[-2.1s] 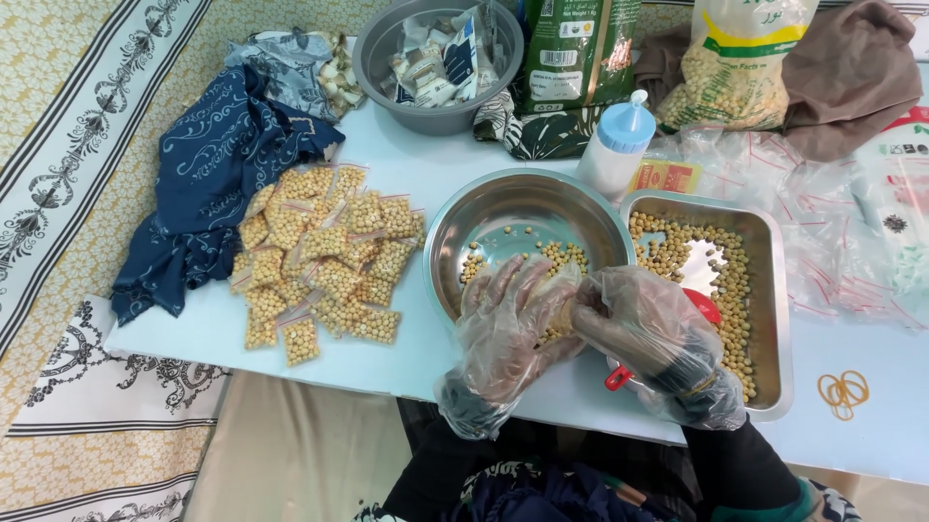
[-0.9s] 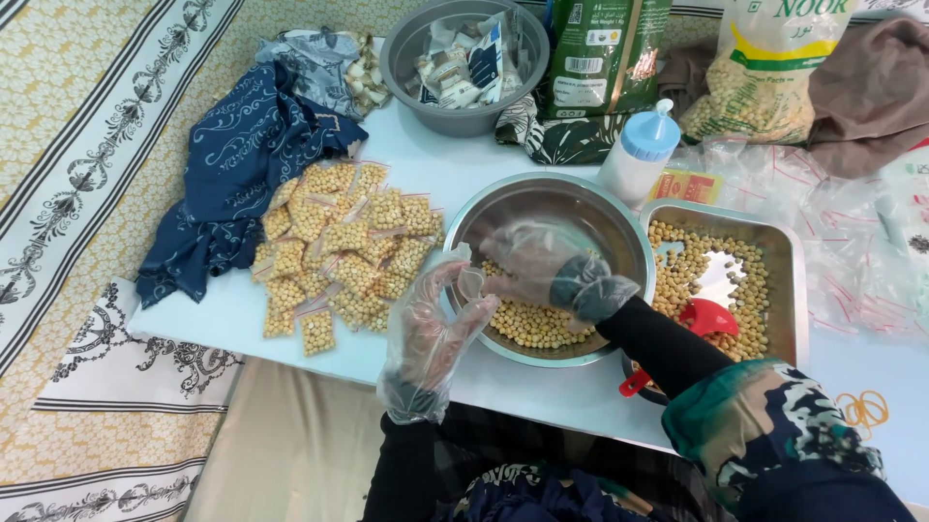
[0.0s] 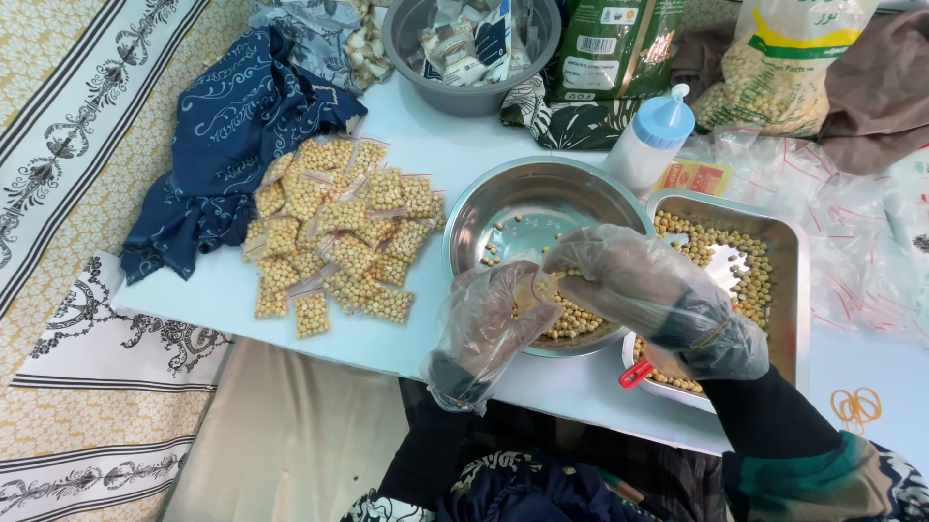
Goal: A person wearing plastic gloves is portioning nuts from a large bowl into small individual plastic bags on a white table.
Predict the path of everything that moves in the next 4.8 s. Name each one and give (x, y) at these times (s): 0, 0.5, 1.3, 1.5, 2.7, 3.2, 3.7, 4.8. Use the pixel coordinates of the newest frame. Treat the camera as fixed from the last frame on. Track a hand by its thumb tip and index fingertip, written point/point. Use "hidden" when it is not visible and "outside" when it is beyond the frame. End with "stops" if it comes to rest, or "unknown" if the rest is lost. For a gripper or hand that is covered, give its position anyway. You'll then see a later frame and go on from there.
right hand: (563, 287)/(546, 266) (575, 299)/(565, 278) (561, 287)/(548, 274) (562, 288)/(543, 272) (564, 284)/(546, 267) (545, 325)/(555, 308) (555, 289)/(544, 270) (556, 283)/(554, 262)

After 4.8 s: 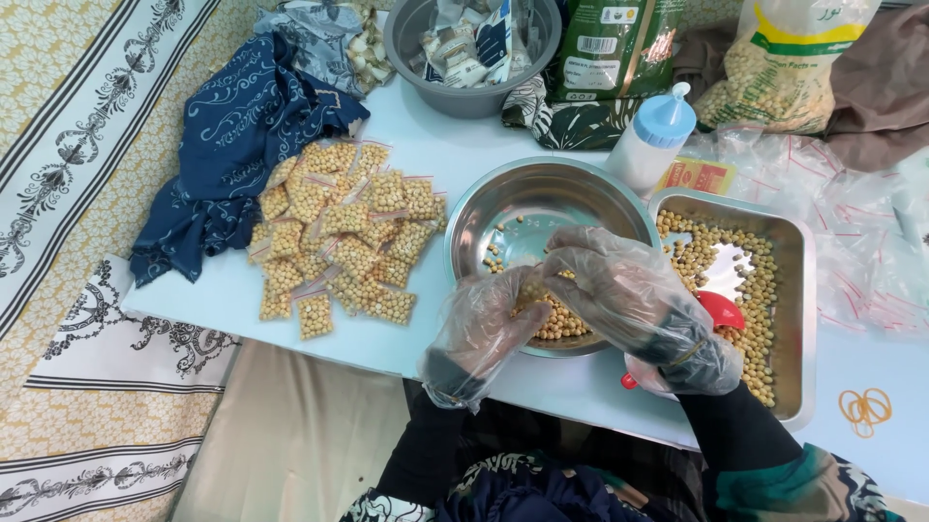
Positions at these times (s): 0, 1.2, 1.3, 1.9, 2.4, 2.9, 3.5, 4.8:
small clear zip bag of chickpeas: (534, 290) (552, 291) (552, 291) (550, 293) (556, 288) (556, 296) (568, 288) (546, 258)
left hand: (553, 314)/(541, 278) (544, 275)/(550, 276) (542, 276)/(547, 280) (539, 276)/(544, 287) (538, 274)/(543, 283) (545, 278)/(549, 286) (569, 306)/(564, 303) (561, 279)/(556, 272)
right hand: (550, 287)/(548, 266) (565, 282)/(562, 274) (565, 282)/(563, 275) (568, 286)/(564, 279) (573, 282)/(572, 278) (573, 286)/(565, 286) (581, 268)/(569, 275) (563, 287)/(556, 260)

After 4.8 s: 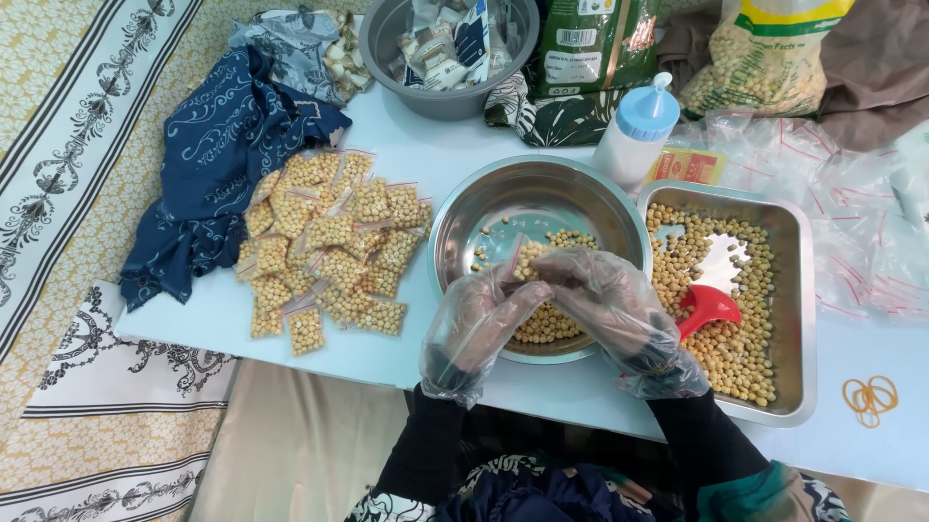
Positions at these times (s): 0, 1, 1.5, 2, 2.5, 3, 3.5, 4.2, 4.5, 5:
small clear zip bag of chickpeas: (528, 262) (531, 272) (511, 294) (329, 231) (294, 207) stops
small clear zip bag with red seal: hidden hidden hidden hidden hidden hidden hidden outside outside (817, 319)
left hand: (540, 287)/(536, 278) (533, 298)/(532, 278) (506, 332)/(500, 293) (326, 285)/(305, 261) (341, 272)/(318, 244) (519, 243)/(487, 195) (829, 280)/(811, 222) (915, 315)/(918, 269) outside (845, 323)/(869, 262)
right hand: (545, 293)/(537, 266) (537, 288)/(545, 298) (514, 304)/(533, 319) (320, 248)/(344, 232) (315, 227)/(328, 200) (515, 232)/(514, 207) (908, 264)/(903, 244) outside outside (813, 327)/(811, 334)

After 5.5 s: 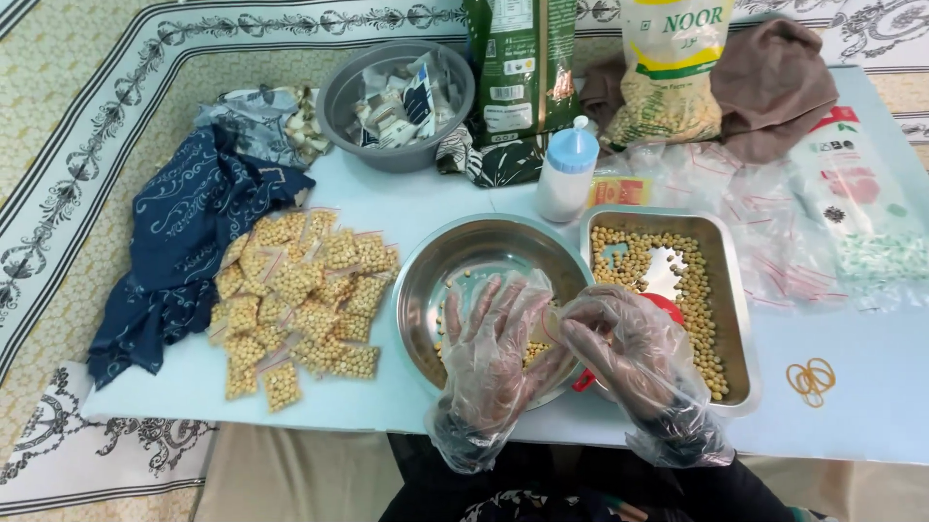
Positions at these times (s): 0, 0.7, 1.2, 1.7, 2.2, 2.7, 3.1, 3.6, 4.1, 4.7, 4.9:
small clear zip bag with red seal: (553, 319) (483, 315) (414, 320) (375, 330) (400, 335) (454, 344) (452, 348) (457, 355) (460, 351) stops
left hand: (568, 343)/(544, 293) (501, 323)/(480, 283) (443, 332)/(411, 303) (404, 342)/(373, 310) (427, 345)/(397, 308) (476, 356)/(450, 314) (481, 356)/(458, 315) (484, 364)/(456, 322) (478, 362)/(451, 323) (484, 365)/(457, 319) (485, 361)/(457, 317)
right hand: (566, 337)/(566, 330) (491, 310)/(504, 312) (469, 337)/(480, 306) (416, 312)/(421, 280) (468, 386)/(464, 357) (478, 338)/(469, 325) (459, 350)/(439, 327) (496, 376)/(486, 329) (470, 337)/(474, 323) (481, 348)/(487, 335) (481, 370)/(493, 356)

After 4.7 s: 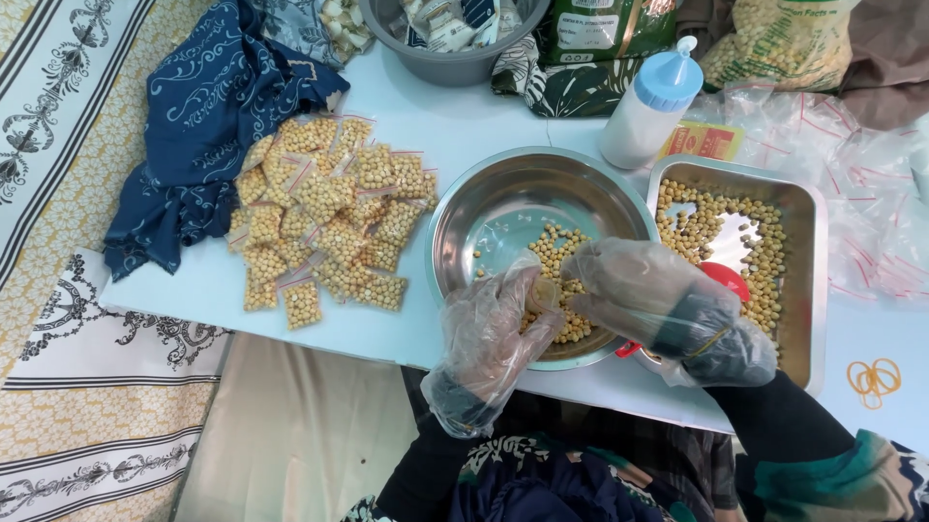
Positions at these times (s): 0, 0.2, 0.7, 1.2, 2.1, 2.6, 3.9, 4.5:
small clear zip bag with red seal: (543, 294) (542, 294) (544, 297) (544, 294) (543, 298) (544, 292) (569, 253) (569, 258)
left hand: (561, 317)/(539, 264) (565, 314)/(541, 262) (559, 311)/(537, 263) (560, 305)/(540, 261) (562, 314)/(537, 262) (562, 311)/(549, 265) (581, 282)/(569, 239) (570, 280)/(564, 256)
right hand: (568, 301)/(571, 286) (557, 322)/(569, 308) (562, 290)/(562, 279) (567, 305)/(562, 288) (567, 294)/(550, 270) (567, 302)/(561, 282) (575, 285)/(572, 257) (574, 282)/(579, 264)

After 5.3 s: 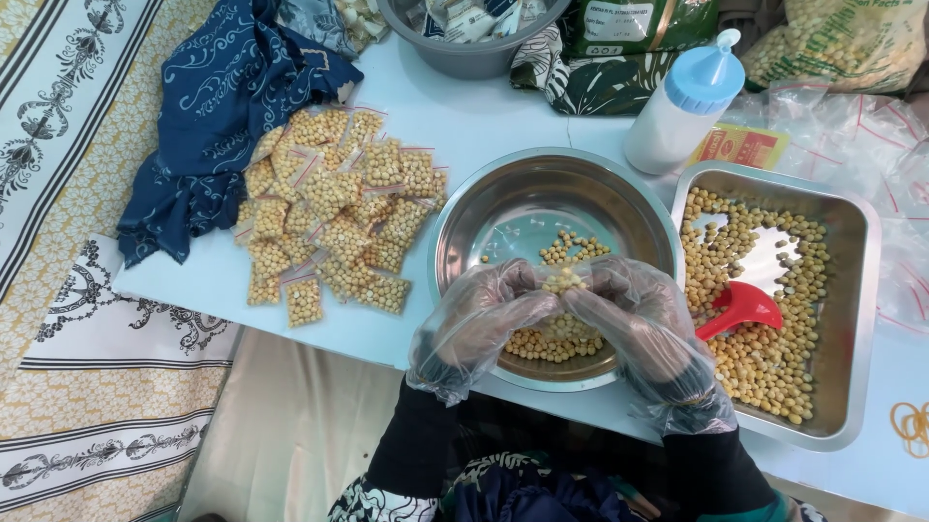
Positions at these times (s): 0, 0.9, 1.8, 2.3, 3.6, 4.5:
small clear zip bag with red seal: (563, 280) (555, 276) (559, 282) (560, 289) (562, 312) (562, 299)
left hand: (544, 303)/(549, 291) (548, 295)/(548, 287) (548, 306)/(541, 297) (548, 294)/(544, 306) (554, 309)/(554, 309) (541, 296)/(541, 289)
right hand: (562, 306)/(573, 290) (554, 303)/(562, 285) (572, 305)/(575, 309) (565, 306)/(566, 308) (561, 300)/(564, 291) (574, 288)/(582, 289)

